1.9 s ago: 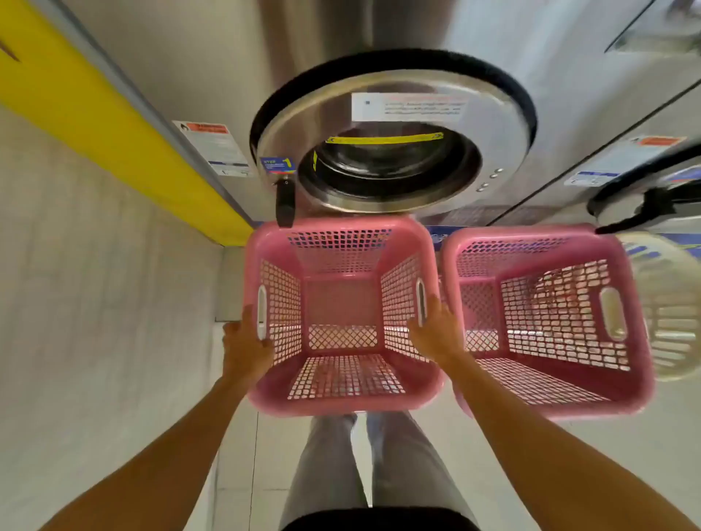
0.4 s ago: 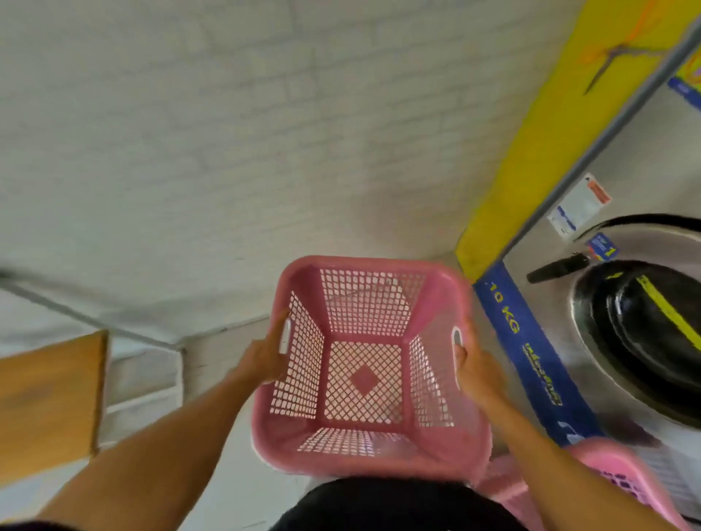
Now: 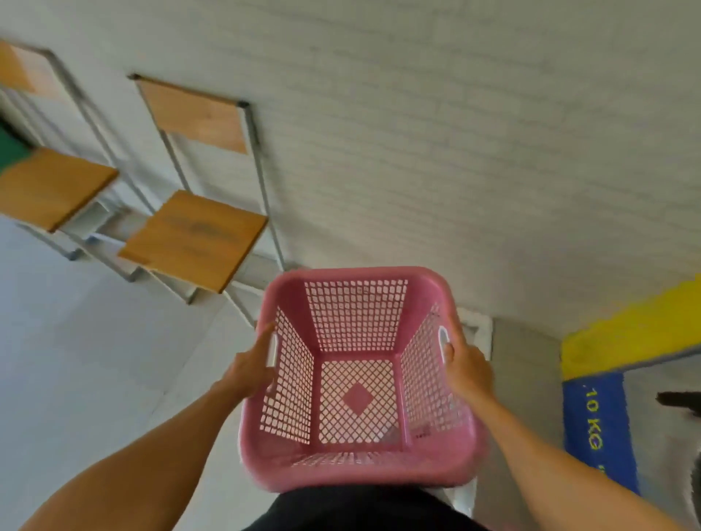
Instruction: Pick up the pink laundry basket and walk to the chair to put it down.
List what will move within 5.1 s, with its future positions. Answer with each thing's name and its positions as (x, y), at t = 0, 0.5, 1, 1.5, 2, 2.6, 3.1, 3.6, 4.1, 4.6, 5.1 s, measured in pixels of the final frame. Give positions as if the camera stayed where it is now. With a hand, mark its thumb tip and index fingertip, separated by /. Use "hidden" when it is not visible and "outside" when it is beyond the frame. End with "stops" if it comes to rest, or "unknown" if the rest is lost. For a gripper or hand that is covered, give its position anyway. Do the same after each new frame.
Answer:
pink laundry basket: (360, 379) (184, 431) (104, 418) outside outside outside outside outside outside outside outside
left hand: (292, 371)/(277, 320) (62, 515)/outside outside outside outside outside outside outside outside outside outside
right hand: (449, 340)/(454, 309) (220, 337)/(203, 307) (110, 308)/(93, 286) outside outside outside outside outside outside/(5, 285) (8, 289)/(17, 287) outside

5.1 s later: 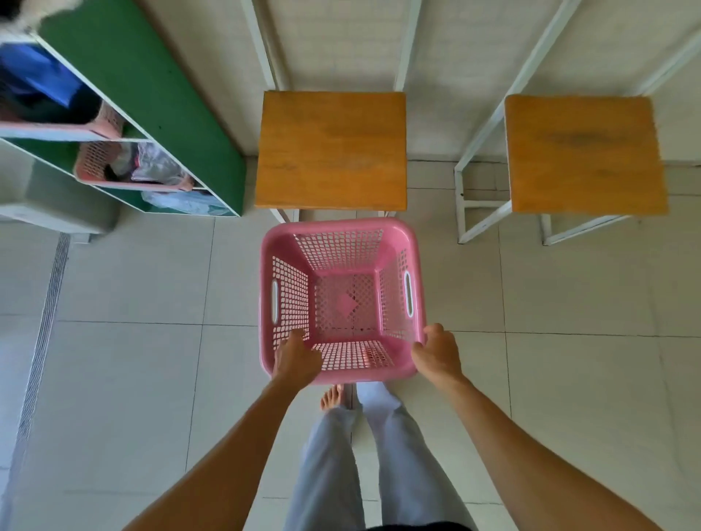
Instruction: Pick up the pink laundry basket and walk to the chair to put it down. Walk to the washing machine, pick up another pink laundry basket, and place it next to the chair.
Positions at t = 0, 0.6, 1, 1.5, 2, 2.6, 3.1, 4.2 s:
left hand: (319, 348)/(314, 335) (410, 379)/(422, 357) (626, 443)/(632, 422) outside outside outside outside outside
right hand: (422, 346)/(426, 336) (495, 439)/(491, 418) (689, 524)/(678, 497) outside outside outside outside outside

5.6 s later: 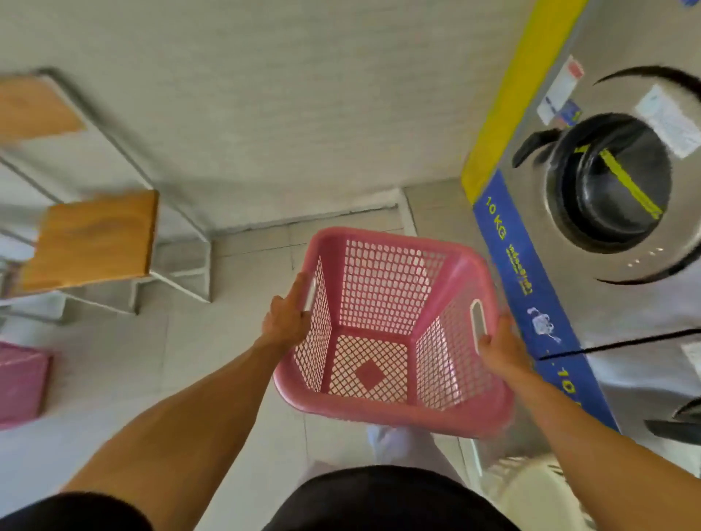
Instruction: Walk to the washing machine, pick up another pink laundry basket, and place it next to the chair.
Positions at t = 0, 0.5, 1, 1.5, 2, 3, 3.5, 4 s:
pink laundry basket: (391, 333) (218, 387) (93, 396) (36, 412) outside outside outside outside
left hand: (317, 309)/(307, 268) (96, 437)/(58, 402) outside outside outside outside outside outside
right hand: (486, 334)/(505, 314) (281, 326)/(272, 289) (134, 309)/(111, 277) (62, 319)/(29, 294) outside outside/(3, 309) outside/(4, 366) (5, 378)/(27, 371)

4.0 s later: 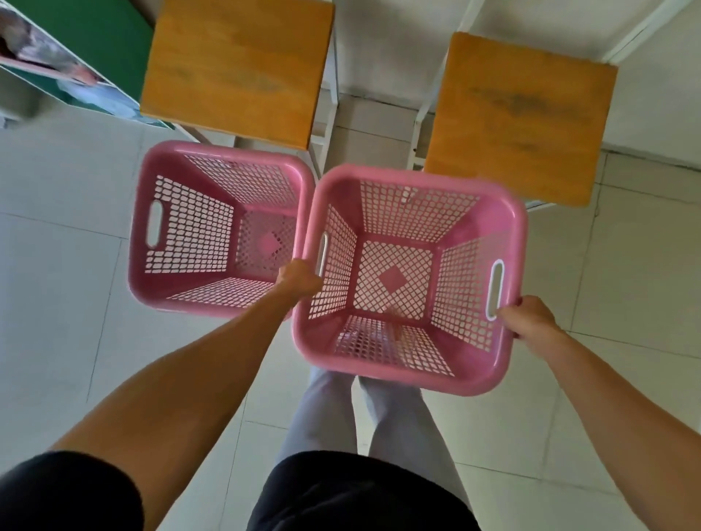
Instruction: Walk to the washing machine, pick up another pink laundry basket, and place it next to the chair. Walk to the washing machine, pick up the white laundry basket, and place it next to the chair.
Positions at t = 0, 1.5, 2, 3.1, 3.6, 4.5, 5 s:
pink laundry basket: (406, 278) (390, 258) (391, 258) (381, 251) stops
left hand: (314, 285)/(308, 280) (311, 267)/(297, 257) (314, 262)/(301, 244) (632, 432)/(627, 403) outside outside outside
right hand: (498, 318)/(502, 311) (462, 290)/(468, 281) (464, 298)/(474, 291) outside outside outside outside

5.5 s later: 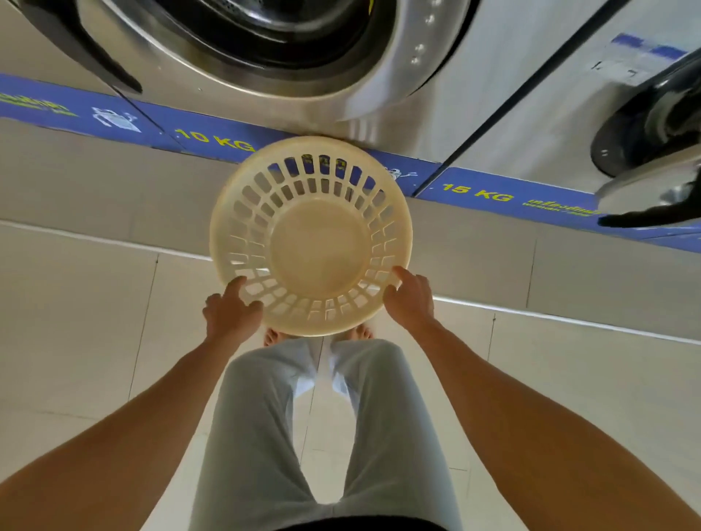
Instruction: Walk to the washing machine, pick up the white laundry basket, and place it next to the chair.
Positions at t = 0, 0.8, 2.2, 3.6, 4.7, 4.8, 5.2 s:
round white laundry basket: (312, 238) (309, 309) outside outside outside outside outside
left hand: (254, 302)/(243, 279) (210, 375)/(168, 304) outside outside outside outside outside
right hand: (393, 287)/(392, 267) (412, 317)/(416, 271) outside outside outside outside outside

